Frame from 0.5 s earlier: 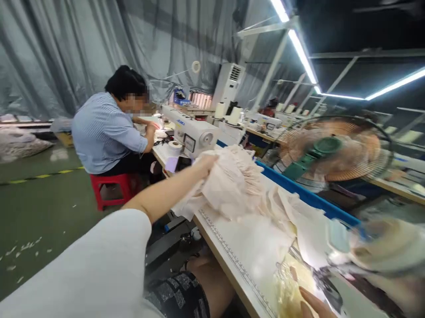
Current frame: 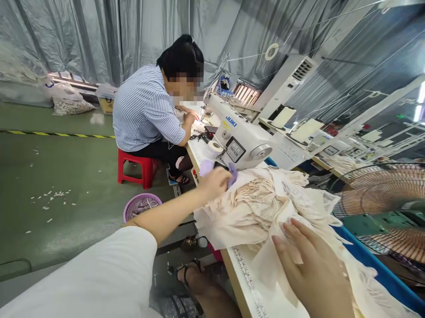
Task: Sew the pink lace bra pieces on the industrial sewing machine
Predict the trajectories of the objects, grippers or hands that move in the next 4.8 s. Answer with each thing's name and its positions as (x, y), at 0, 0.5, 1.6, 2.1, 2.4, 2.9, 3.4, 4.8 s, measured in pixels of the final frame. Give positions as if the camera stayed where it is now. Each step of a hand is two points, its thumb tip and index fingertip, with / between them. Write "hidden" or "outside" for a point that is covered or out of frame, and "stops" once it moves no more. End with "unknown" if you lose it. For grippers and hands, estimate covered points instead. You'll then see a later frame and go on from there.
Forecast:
pink lace bra piece: (292, 252) (297, 249) (297, 249) (297, 249) (297, 249) (297, 249) (297, 249) outside
purple paper ticket with QR codes: (222, 171) (223, 172) (231, 178) (232, 177) (230, 177) (214, 165) stops
thin pale strip: hidden hidden hidden hidden hidden (219, 178) (380, 312) outside
left hand: (224, 184)/(231, 180) (203, 177)/(206, 177) (204, 182)/(206, 185) (203, 180)/(205, 184) (204, 180)/(205, 184) (202, 174)/(203, 176) (334, 266)/(329, 264) outside
right hand: (278, 239)/(283, 225) (211, 177)/(218, 177) (243, 176)/(250, 170) (244, 178)/(244, 175) (243, 178)/(241, 175) (239, 190)/(236, 181) outside unknown

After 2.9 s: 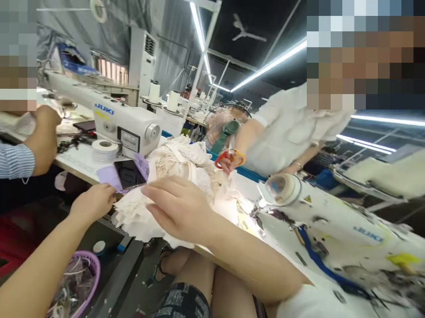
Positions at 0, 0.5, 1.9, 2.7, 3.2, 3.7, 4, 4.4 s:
pink lace bra piece: (207, 193) (207, 193) (236, 219) (218, 235) (216, 245) (218, 247) (216, 248) (212, 246)
thin pale strip: (129, 189) (239, 196) (275, 240) (269, 239) (272, 240) (275, 245) (270, 242) (259, 249)
left hand: (112, 194)/(115, 195) (221, 194)/(220, 193) (243, 226)/(245, 221) (259, 208)/(258, 210) (255, 215)/(254, 212) (259, 248)/(256, 246) (253, 248)/(243, 245) (249, 253)/(246, 245)
right hand: (146, 201)/(139, 192) (245, 201)/(241, 195) (301, 250)/(287, 250) (279, 254)/(273, 261) (280, 258)/(275, 261) (280, 252)/(285, 266) (275, 247)/(274, 254) (264, 251)/(262, 254)

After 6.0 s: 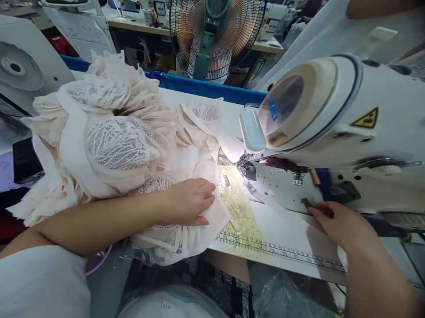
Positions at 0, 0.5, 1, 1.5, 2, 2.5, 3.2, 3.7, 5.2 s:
pink lace bra piece: (178, 215) (177, 215) (174, 222) (175, 225) (178, 230) (175, 230) (176, 229) (174, 227) (172, 218)
thin pale strip: (227, 215) (227, 214) (210, 209) (217, 214) (216, 204) hidden hidden hidden hidden
small flat gray metal piece: (304, 208) (295, 209) (216, 236) (219, 242) (220, 200) (214, 201) (219, 206) (218, 212) hidden
left hand: (207, 223)/(211, 200) (207, 229)/(204, 208) (205, 202)/(194, 191) (205, 222)/(200, 209) (200, 230)/(215, 207) (198, 233)/(212, 212) stops

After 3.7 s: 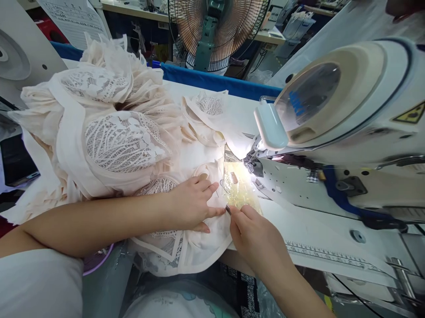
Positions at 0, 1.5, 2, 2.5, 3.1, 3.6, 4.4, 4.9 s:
pink lace bra piece: (183, 225) (181, 217) (191, 195) (185, 195) (180, 202) (181, 202) (181, 199) (181, 199)
small flat gray metal piece: (228, 209) hidden hidden hidden (255, 227) (243, 225) (227, 193) (237, 216)
left hand: (210, 231)/(225, 208) (210, 231)/(224, 212) (210, 222)/(223, 202) (209, 219)/(222, 200) (211, 220)/(223, 200) (211, 226)/(225, 207) (210, 229)/(225, 207) unknown

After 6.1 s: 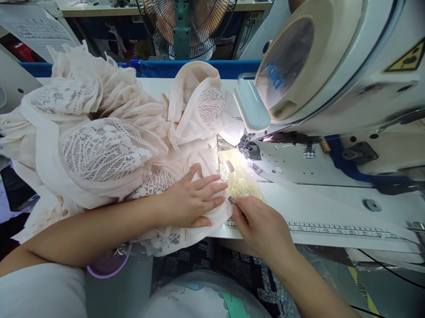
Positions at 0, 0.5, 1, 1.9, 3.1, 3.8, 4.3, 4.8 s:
pink lace bra piece: (181, 201) (180, 199) (178, 198) (177, 197) (176, 199) (172, 202) (204, 243) (246, 254)
thin pale strip: hidden (232, 205) (228, 204) (233, 208) (231, 190) (240, 186) hidden hidden
small flat gray metal piece: (232, 201) (243, 217) (236, 209) (257, 215) hidden (275, 192) hidden hidden
left hand: (213, 224)/(223, 200) (214, 244)/(231, 213) (215, 245)/(232, 214) (214, 241)/(229, 215) (208, 249)/(227, 218) (217, 246)/(226, 217) (192, 211)/(196, 205) (249, 223)/(255, 215)
right hand: (236, 205)/(234, 208) (249, 224)/(245, 223) (240, 214)/(236, 212) (258, 225)/(251, 211) (254, 188)/(261, 196) (262, 193)/(264, 197) unknown

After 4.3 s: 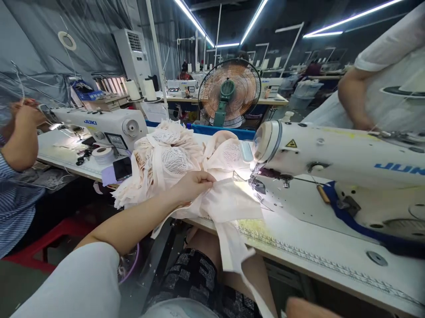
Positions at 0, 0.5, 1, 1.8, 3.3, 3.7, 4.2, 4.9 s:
pink lace bra piece: (216, 205) (237, 214) (212, 213) (208, 195) (206, 191) (206, 189) stops
left hand: (213, 186)/(216, 185) (239, 195)/(244, 197) (207, 186)/(211, 185) (247, 208)/(246, 203) (249, 204)/(247, 200) (249, 203)/(247, 197) (250, 201)/(247, 197) (249, 198)/(247, 195)

